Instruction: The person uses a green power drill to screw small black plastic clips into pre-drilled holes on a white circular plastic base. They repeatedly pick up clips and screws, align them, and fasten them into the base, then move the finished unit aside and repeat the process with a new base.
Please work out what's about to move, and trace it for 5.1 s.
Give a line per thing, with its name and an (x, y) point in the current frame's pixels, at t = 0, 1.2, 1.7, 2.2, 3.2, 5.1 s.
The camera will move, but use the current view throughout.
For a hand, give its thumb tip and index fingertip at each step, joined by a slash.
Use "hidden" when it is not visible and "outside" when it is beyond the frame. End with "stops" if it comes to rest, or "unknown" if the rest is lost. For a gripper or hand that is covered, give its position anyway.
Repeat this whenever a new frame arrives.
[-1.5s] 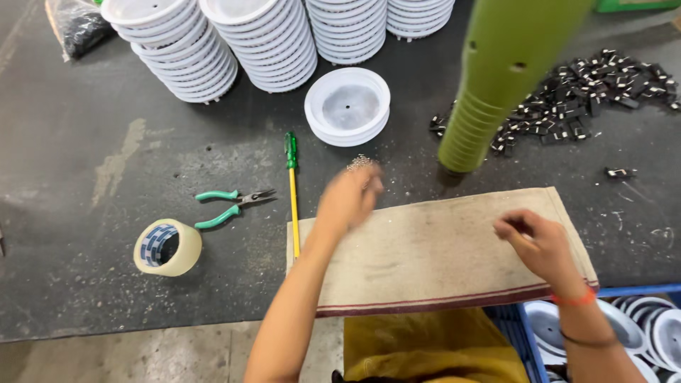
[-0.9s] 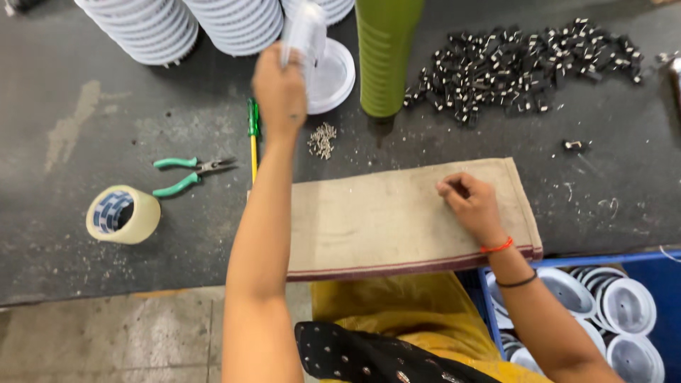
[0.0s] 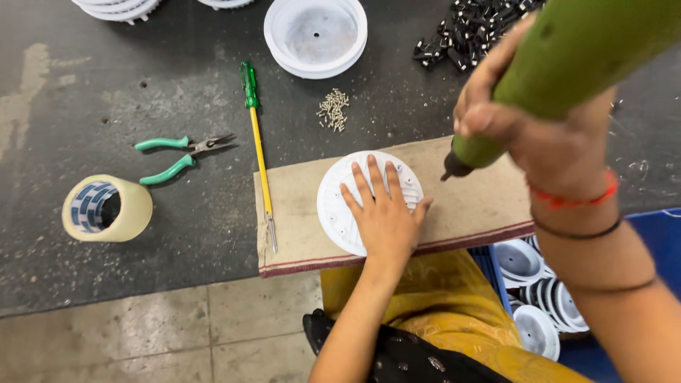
green power drill: (564, 69) (513, 126) (523, 135) (500, 140) (488, 142) (420, 86)
white circular plastic base: (369, 203) (357, 200) (359, 203) (358, 205) (366, 180) (375, 174)
left hand: (429, 200)/(387, 163) (412, 220)/(380, 169) (410, 221)/(379, 173) (405, 217)/(373, 170) (408, 197)/(382, 167) (405, 193)/(395, 173)
right hand: (475, 110)/(509, 54) (417, 168)/(436, 146) (425, 179)/(446, 157) (404, 187)/(418, 154) (501, 172)/(509, 145) (496, 88)/(503, 91)

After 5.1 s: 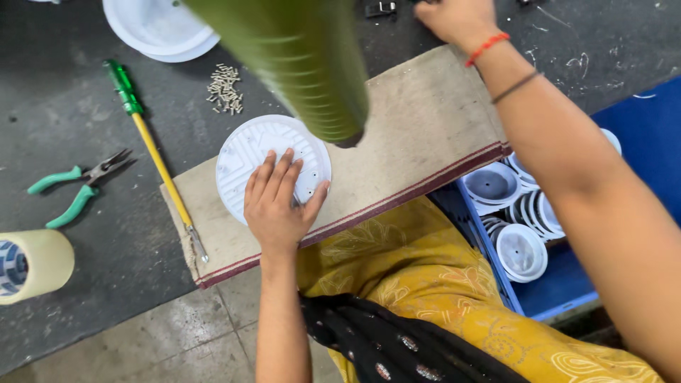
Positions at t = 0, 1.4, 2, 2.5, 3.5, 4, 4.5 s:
white circular plastic base: (273, 171) (256, 178) stops
small black plastic clip: hidden (349, 204) (360, 244) (361, 248) (324, 184) stops
left hand: (317, 180)/(297, 163) (337, 209)/(343, 210) (347, 249)/(358, 242) (351, 257)/(347, 254) (312, 182)/(295, 172) (299, 173)/(298, 161) (291, 186)/(294, 171)
right hand: (422, 6)/(433, 5) (359, 198)/(357, 197) (371, 250)/(367, 242) (365, 247)/(363, 243) (324, 198)/(335, 182) (317, 209)/(300, 194) (312, 195)/(305, 189)

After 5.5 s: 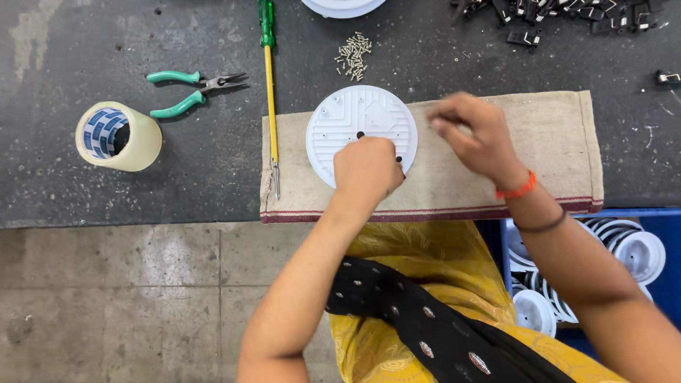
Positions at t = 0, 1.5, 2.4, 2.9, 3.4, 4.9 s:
small black plastic clip: (400, 167) (403, 183) (402, 187) stops
left hand: (391, 169)/(385, 165) (404, 184)/(396, 184) (404, 187)/(395, 187) (403, 190)/(395, 191) stops
right hand: (429, 130)/(421, 121) (415, 182)/(407, 172) (412, 81)/(405, 76) (374, 71)/(377, 68) (421, 184)/(415, 177) (444, 213)/(433, 203)

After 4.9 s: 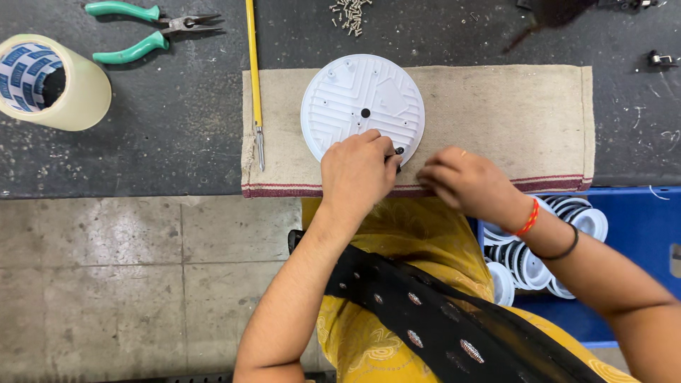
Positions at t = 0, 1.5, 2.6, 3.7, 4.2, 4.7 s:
green power drill: (553, 15) (575, 66) (571, 102) (576, 109) (580, 39) (631, 56)
left hand: (398, 160)/(386, 159) (399, 158)/(391, 157) (402, 159)/(391, 156) (401, 155)/(390, 155) (399, 147)/(390, 147) (338, 9)/(332, 5)
right hand: (431, 184)/(422, 173) (508, 73)/(543, 50) (492, 108)/(531, 86) (479, 115)/(519, 86) (461, 92)/(500, 57) (582, 62)/(622, 30)

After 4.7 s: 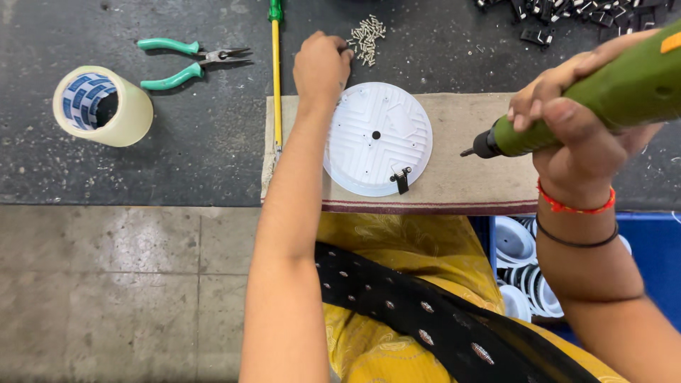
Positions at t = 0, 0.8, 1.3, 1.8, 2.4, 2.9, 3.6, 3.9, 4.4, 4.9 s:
green power drill: (606, 94) (591, 112) (588, 121) (576, 124) (536, 127) (512, 125) (515, 114) (514, 67) outside outside
white circular plastic base: (376, 138) (376, 138) (376, 138) (376, 138) (376, 138) (376, 138) (376, 138) (362, 127) (391, 168) (376, 158)
left hand: (348, 52)/(343, 48) (381, 162)/(385, 155) (386, 185)/(390, 176) (388, 185)/(388, 181) (394, 191)/(370, 139) (394, 191)/(370, 139) (394, 186)/(371, 136) (418, 180)/(390, 148) (369, 174)/(350, 155) (386, 149)/(360, 121)
right hand: (555, 100)/(588, 73) (513, 132)/(554, 101) (507, 141)/(543, 110) (487, 147)/(520, 114) (442, 148)/(474, 120) (436, 141)/(466, 111) (411, 153)/(436, 123) (420, 122)/(440, 92) outside/(644, 42) (476, 69)/(467, 70)

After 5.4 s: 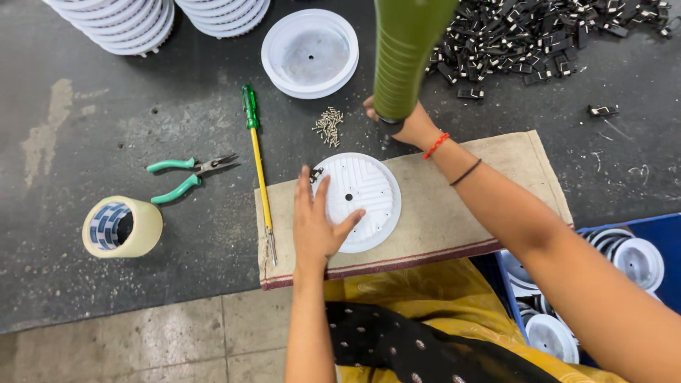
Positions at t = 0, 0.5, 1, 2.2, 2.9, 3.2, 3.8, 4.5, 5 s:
white circular plastic base: (352, 202) (354, 200) (336, 194) stops
small black plastic clip: (470, 94) (484, 108) (395, 242) (380, 241) (389, 268) (382, 239) (373, 220) (373, 221) hidden
left hand: (359, 211)/(329, 180) (333, 201)/(325, 185) (390, 248)/(383, 234) (366, 246)/(374, 251) (387, 274)/(383, 275) (375, 236)/(361, 235) (371, 217)/(355, 211) (361, 192)/(362, 192) (362, 198)/(362, 198)
right hand: (373, 114)/(374, 107) (480, 115)/(482, 103) (401, 251)/(397, 237) (393, 250)/(388, 242) (400, 284)/(404, 274) (382, 253)/(392, 240) (373, 234)/(377, 217) (368, 242)/(366, 228) (371, 237)/(377, 232)

